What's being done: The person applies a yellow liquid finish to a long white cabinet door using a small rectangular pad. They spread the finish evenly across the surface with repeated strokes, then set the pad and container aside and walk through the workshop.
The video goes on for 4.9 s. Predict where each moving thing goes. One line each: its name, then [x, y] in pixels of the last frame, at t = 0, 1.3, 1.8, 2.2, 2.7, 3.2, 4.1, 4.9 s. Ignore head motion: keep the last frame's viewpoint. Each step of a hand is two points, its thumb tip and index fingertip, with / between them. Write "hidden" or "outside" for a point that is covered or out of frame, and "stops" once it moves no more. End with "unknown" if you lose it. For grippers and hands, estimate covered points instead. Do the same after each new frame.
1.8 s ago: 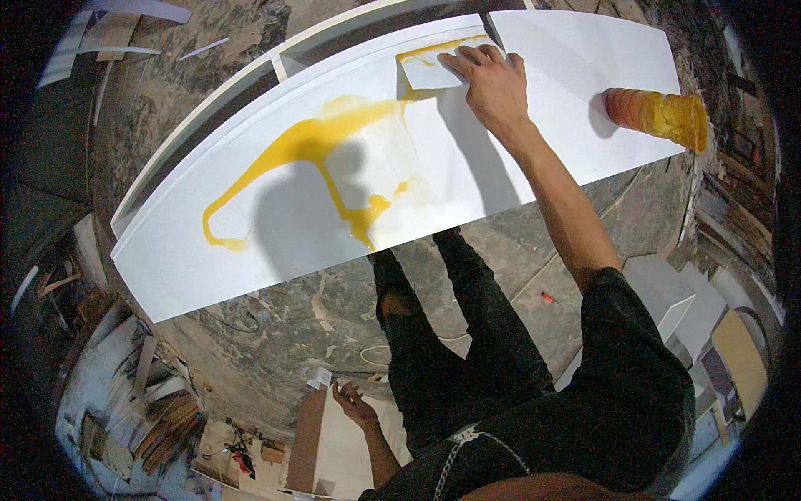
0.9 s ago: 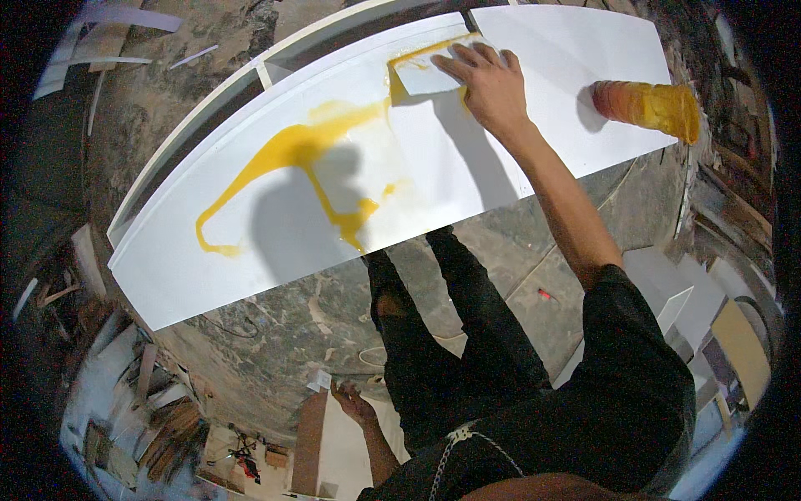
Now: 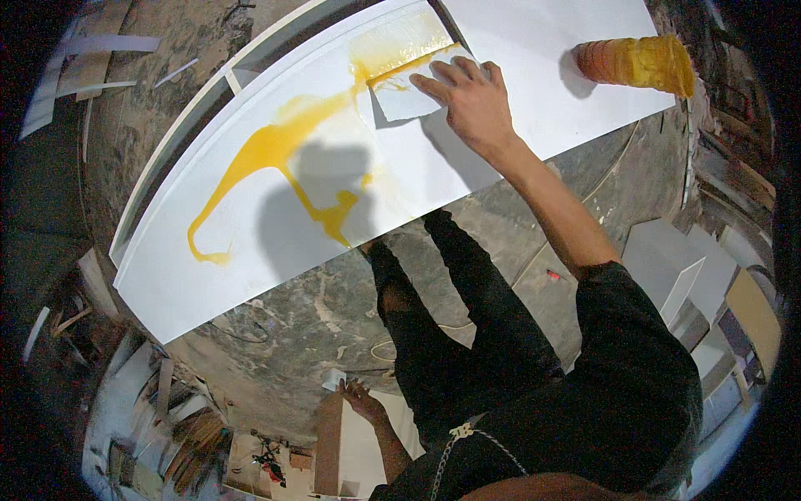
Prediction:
white rectangular spreader pad: [419, 84] [469, 184] [506, 232] [512, 166] [508, 131] [522, 141] [507, 145] [508, 156]
left hand: [353, 385]/[342, 379] [331, 365]/[319, 358] [328, 367]/[318, 359] [354, 372]/[341, 366] [372, 384]/[362, 377] [382, 380]/[366, 376] [345, 367]/[335, 359] [354, 368]/[343, 362]
right hand: [449, 93]/[420, 75] [491, 205]/[470, 181] [526, 244]/[505, 225] [536, 173]/[506, 167] [531, 136]/[500, 137] [542, 150]/[512, 147] [532, 180]/[525, 154] [542, 174]/[530, 150]

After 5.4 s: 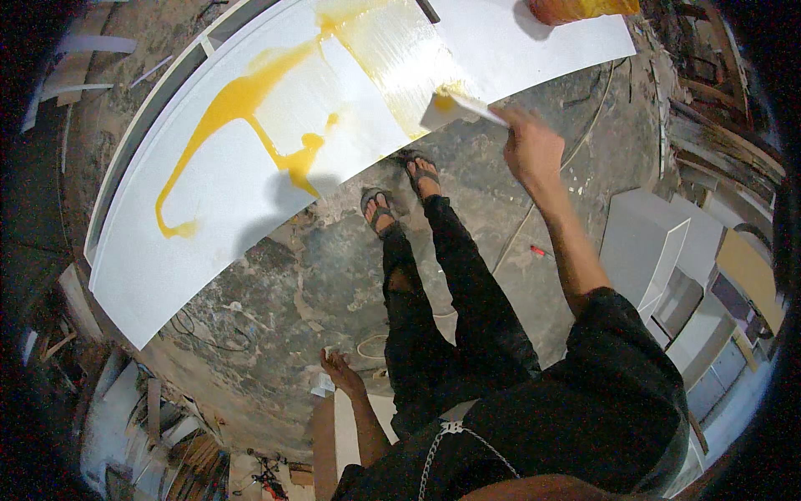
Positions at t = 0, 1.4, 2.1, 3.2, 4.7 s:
white rectangular spreader pad: [476, 108] [494, 180] [344, 37] [333, 30] [342, 12]
left hand: [336, 354]/[322, 348] [338, 352]/[324, 347] [359, 271]/[362, 264] [345, 273]/[356, 266] [343, 271]/[353, 264]
right hand: [514, 138]/[495, 112] [524, 195]/[501, 175] [387, 45]/[338, 27] [376, 34]/[331, 18] [380, 15]/[344, 2]

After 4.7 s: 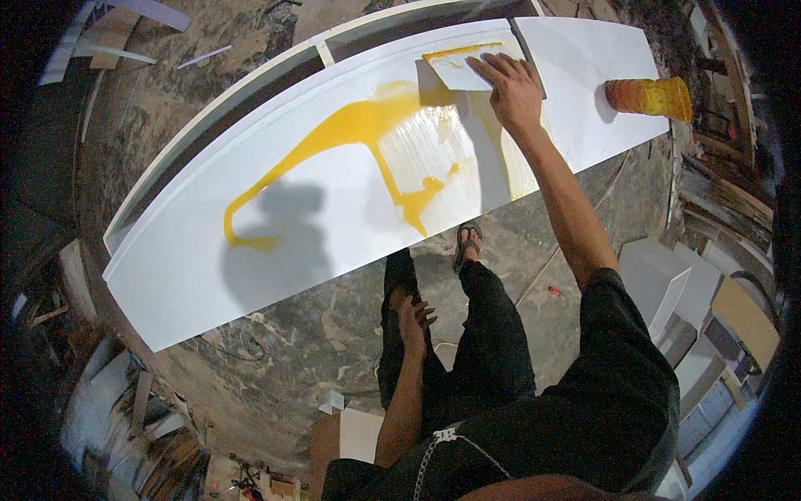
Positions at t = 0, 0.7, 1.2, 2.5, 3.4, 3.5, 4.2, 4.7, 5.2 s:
white rectangular spreader pad: [467, 68] [476, 107] [510, 206] [421, 80] [434, 74] [433, 77] [487, 220] [467, 221] [386, 96]
left hand: [408, 303]/[412, 296] [407, 307]/[410, 300] [431, 324]/[431, 313] [409, 304]/[414, 297] [408, 305]/[412, 298] [408, 305]/[412, 298] [425, 324]/[428, 313] [411, 326]/[413, 320] [384, 319]/[389, 313]
right hand: [500, 82]/[472, 59] [508, 120]/[482, 101] [530, 217]/[513, 203] [449, 93]/[423, 71] [469, 87]/[440, 65] [467, 88]/[438, 67] [513, 234]/[491, 219] [497, 237]/[469, 213] [430, 107]/[390, 84]

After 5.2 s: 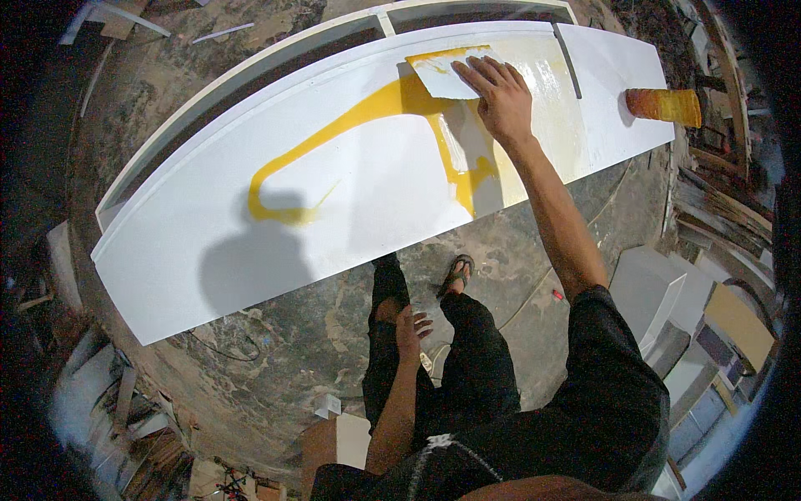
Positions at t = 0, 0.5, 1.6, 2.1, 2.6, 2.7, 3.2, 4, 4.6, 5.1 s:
white rectangular spreader pad: [452, 73] [435, 147] [466, 86] [500, 205] [460, 201] [441, 154] [253, 196] [329, 180] [421, 85] [437, 98]
left hand: [409, 311]/[412, 306] [412, 311]/[413, 305] [405, 317]/[409, 310] [418, 335]/[420, 325] [392, 331]/[393, 324] [387, 326]/[389, 319] [383, 323]/[385, 315] [382, 315]/[390, 308] [397, 314]/[398, 308] [395, 313]/[400, 306]
right hand: [492, 91]/[460, 62] [459, 168]/[436, 141] [501, 100]/[475, 81] [527, 218]/[505, 202] [504, 222]/[472, 195] [490, 180]/[453, 149] [293, 199]/[250, 183] [366, 201]/[326, 176] [456, 98]/[422, 76] [469, 110]/[435, 90]

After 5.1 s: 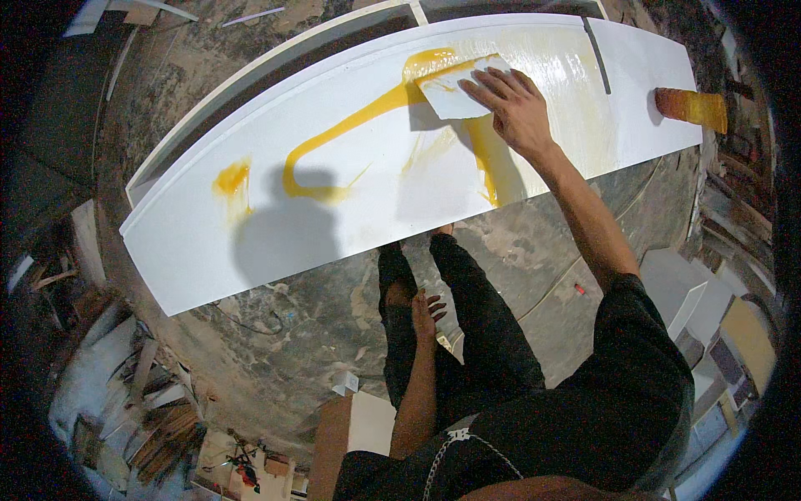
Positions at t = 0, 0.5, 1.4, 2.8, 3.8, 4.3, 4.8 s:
white rectangular spreader pad: [464, 86] [451, 63] [456, 59] [460, 67] [491, 233] [381, 113] [367, 138]
left hand: [418, 294]/[423, 288] [417, 293]/[422, 287] [417, 292]/[422, 285] [427, 304]/[432, 297] [400, 329]/[408, 321] [375, 323]/[383, 316] [369, 326]/[376, 319]
right hand: [496, 99]/[463, 79] [480, 81]/[449, 56] [489, 76]/[456, 52] [493, 84]/[465, 64] [540, 261]/[514, 239] [439, 127]/[394, 109] [394, 157]/[355, 133]

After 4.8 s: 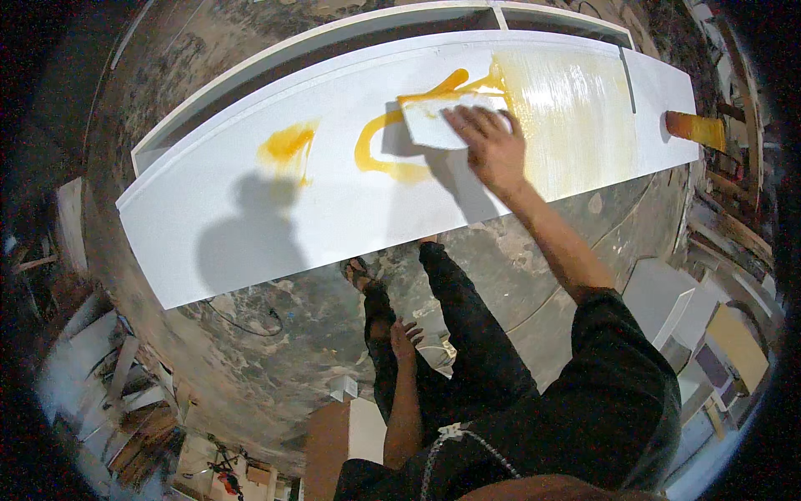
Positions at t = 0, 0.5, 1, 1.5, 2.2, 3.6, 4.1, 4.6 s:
white rectangular spreader pad: [453, 120] [388, 195] [497, 98] [494, 79] [491, 82] [468, 71] [469, 90] [458, 75]
right hand: [474, 144]/[446, 113] [425, 209]/[394, 191] [525, 114]/[503, 91] [518, 94]/[496, 71] [514, 98]/[491, 74] [494, 89]/[476, 69] [498, 107]/[474, 80] [482, 93]/[460, 69]

